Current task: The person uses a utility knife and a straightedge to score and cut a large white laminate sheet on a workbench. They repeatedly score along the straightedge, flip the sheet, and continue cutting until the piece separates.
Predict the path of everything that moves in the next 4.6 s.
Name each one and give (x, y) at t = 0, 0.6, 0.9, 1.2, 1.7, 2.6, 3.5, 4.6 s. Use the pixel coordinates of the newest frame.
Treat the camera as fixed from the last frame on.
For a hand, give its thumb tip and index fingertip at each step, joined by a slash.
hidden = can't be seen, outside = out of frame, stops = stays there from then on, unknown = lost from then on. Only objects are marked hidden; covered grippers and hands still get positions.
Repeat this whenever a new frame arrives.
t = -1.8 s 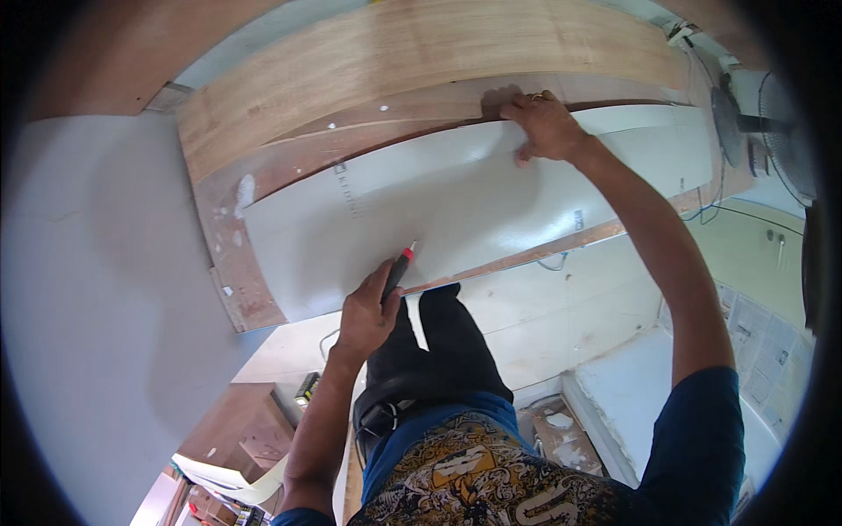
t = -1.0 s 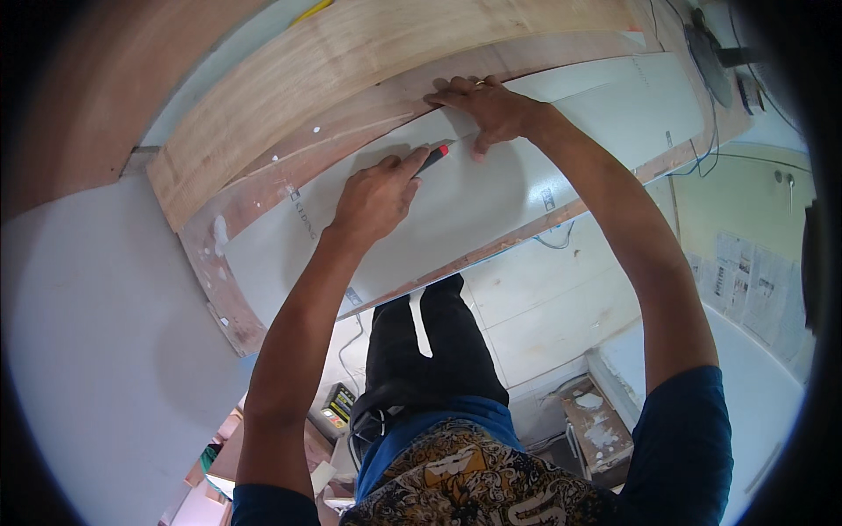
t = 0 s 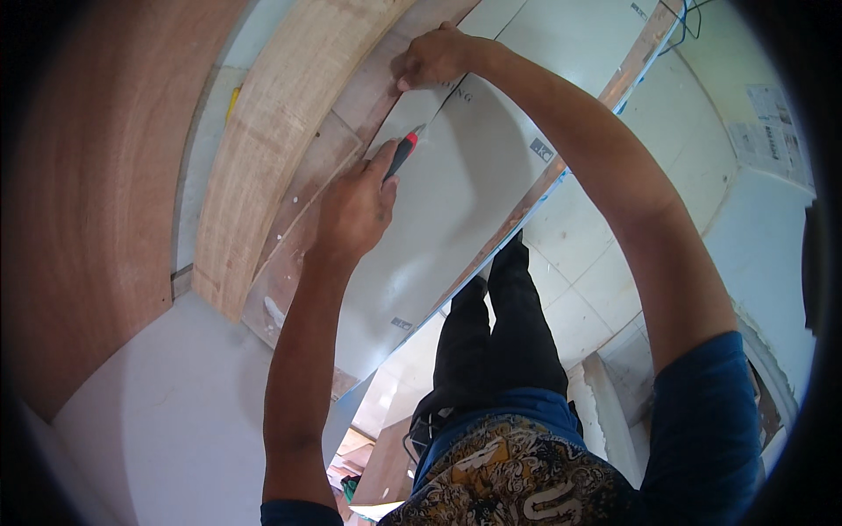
red and black utility knife: (403, 151) (402, 150) (403, 152) (401, 148) (404, 153) (402, 142) (401, 140) (411, 129)
large white laminate sheet: (480, 138) (467, 156) stops
left hand: (389, 180)/(389, 144) (385, 180)/(394, 142) (388, 181)/(396, 144) (387, 180)/(393, 142) (392, 181)/(399, 144) (390, 170)/(392, 135) (391, 168)/(395, 133) (397, 154)/(403, 118)

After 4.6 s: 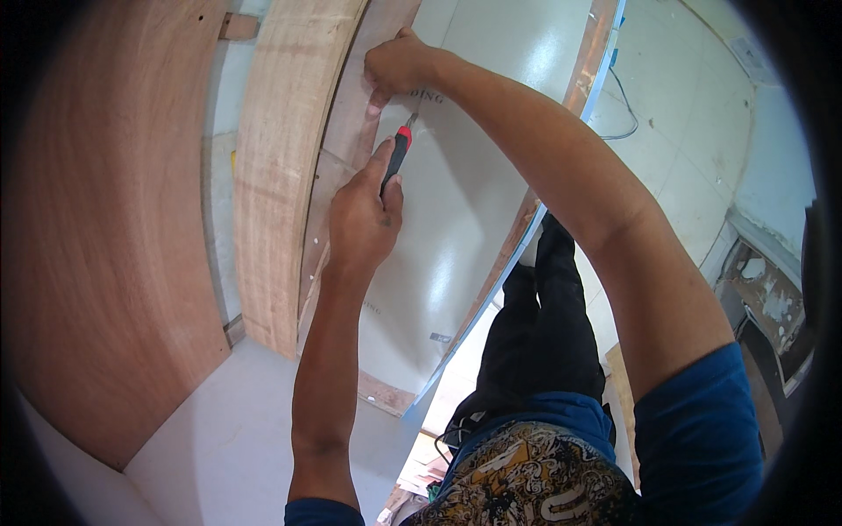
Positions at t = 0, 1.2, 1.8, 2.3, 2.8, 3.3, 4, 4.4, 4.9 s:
red and black utility knife: (399, 149) (404, 159) (401, 185) (391, 192) (401, 201) (386, 216) (383, 232) (387, 241) (368, 282)
large white laminate sheet: (466, 153) (471, 156) (471, 163) (464, 170) (471, 172) (462, 168) (467, 160) (472, 176) (458, 166)
left hand: (391, 177)/(387, 139) (394, 189)/(393, 154) (388, 225)/(389, 186) (377, 216)/(383, 187) (394, 247)/(390, 212) (380, 243)/(379, 210) (372, 262)/(371, 237) (380, 283)/(377, 250) (361, 309)/(360, 282)
right hand: (376, 113)/(389, 92) (378, 113)/(390, 92) (377, 101)/(390, 88) (372, 120)/(385, 103) (368, 104)/(398, 98) (367, 139)/(377, 130) (359, 157)/(372, 146) (357, 159)/(374, 149) (354, 192)/(359, 178)

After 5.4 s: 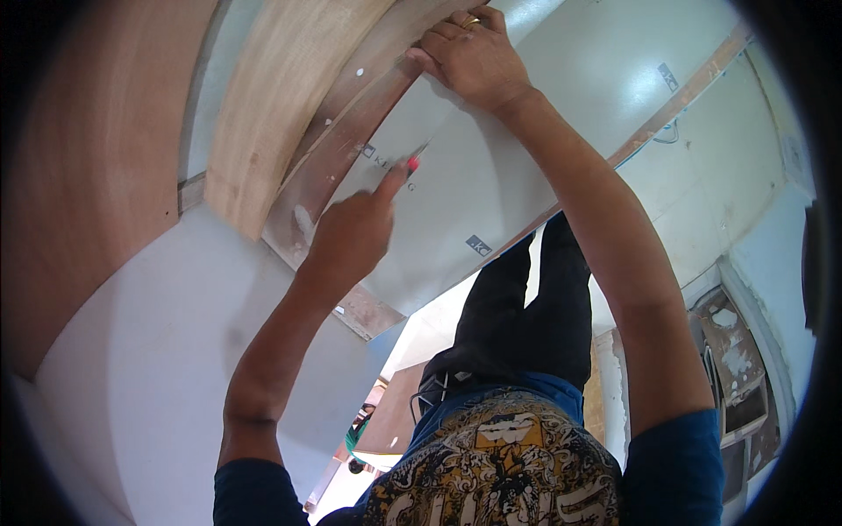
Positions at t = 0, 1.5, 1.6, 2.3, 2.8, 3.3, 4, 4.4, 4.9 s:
red and black utility knife: (410, 167) (368, 213) (369, 213) (355, 248) (350, 241) (350, 260) (393, 210) (389, 214) (341, 253)
large white laminate sheet: (576, 95) (536, 127) (535, 126) (532, 136) (524, 146) (523, 140) (571, 102) (565, 121) (564, 106)
left hand: (386, 216)/(394, 175) (348, 244)/(359, 210) (350, 247)/(360, 212) (339, 283)/(344, 250) (332, 272)/(340, 240) (334, 290)/(344, 257) (376, 255)/(378, 216) (375, 248)/(378, 211) (336, 282)/(333, 246)
right hand: (412, 57)/(426, 48) (370, 156)/(376, 139) (369, 158)/(375, 140) (363, 125)/(378, 122) (339, 173)/(348, 160) (336, 186)/(349, 172) (384, 125)/(388, 108) (379, 108)/(397, 106) (386, 124)/(399, 108)

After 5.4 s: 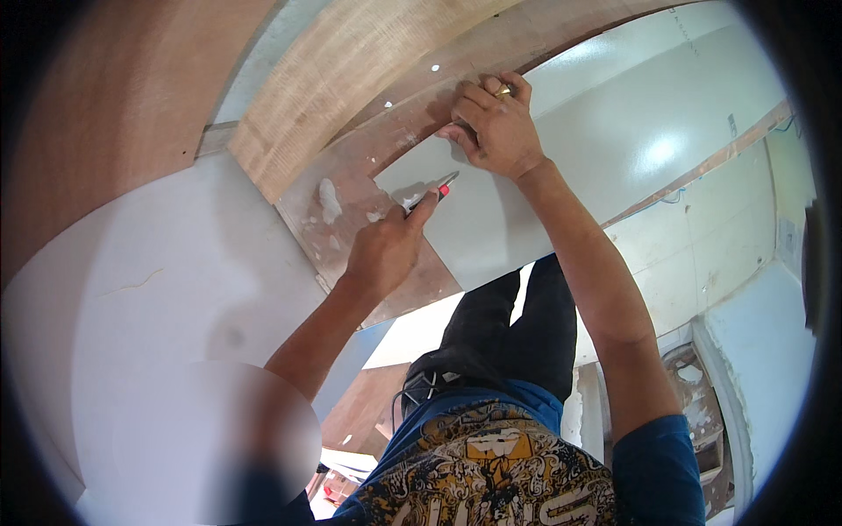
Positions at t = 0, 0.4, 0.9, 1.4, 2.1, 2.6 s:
red and black utility knife: (435, 196) (387, 229) (396, 234) (438, 226) (559, 134) (391, 252)
large white laminate sheet: (612, 145) (606, 153) (632, 128) (643, 134) (636, 129) (619, 139)
narrow white laminate strip: hidden (551, 80) (584, 63) (591, 61) (595, 57) (570, 54)
left hand: (409, 230)/(427, 193) (355, 264)/(370, 229) (406, 254)/(391, 221) (443, 247)/(428, 217) (566, 159)/(539, 124) (406, 264)/(374, 252)
right hand: (447, 131)/(452, 114) (442, 132)/(454, 115) (464, 142)/(453, 114) (605, 69)/(586, 36) (624, 52)/(626, 30) (626, 46)/(630, 30)

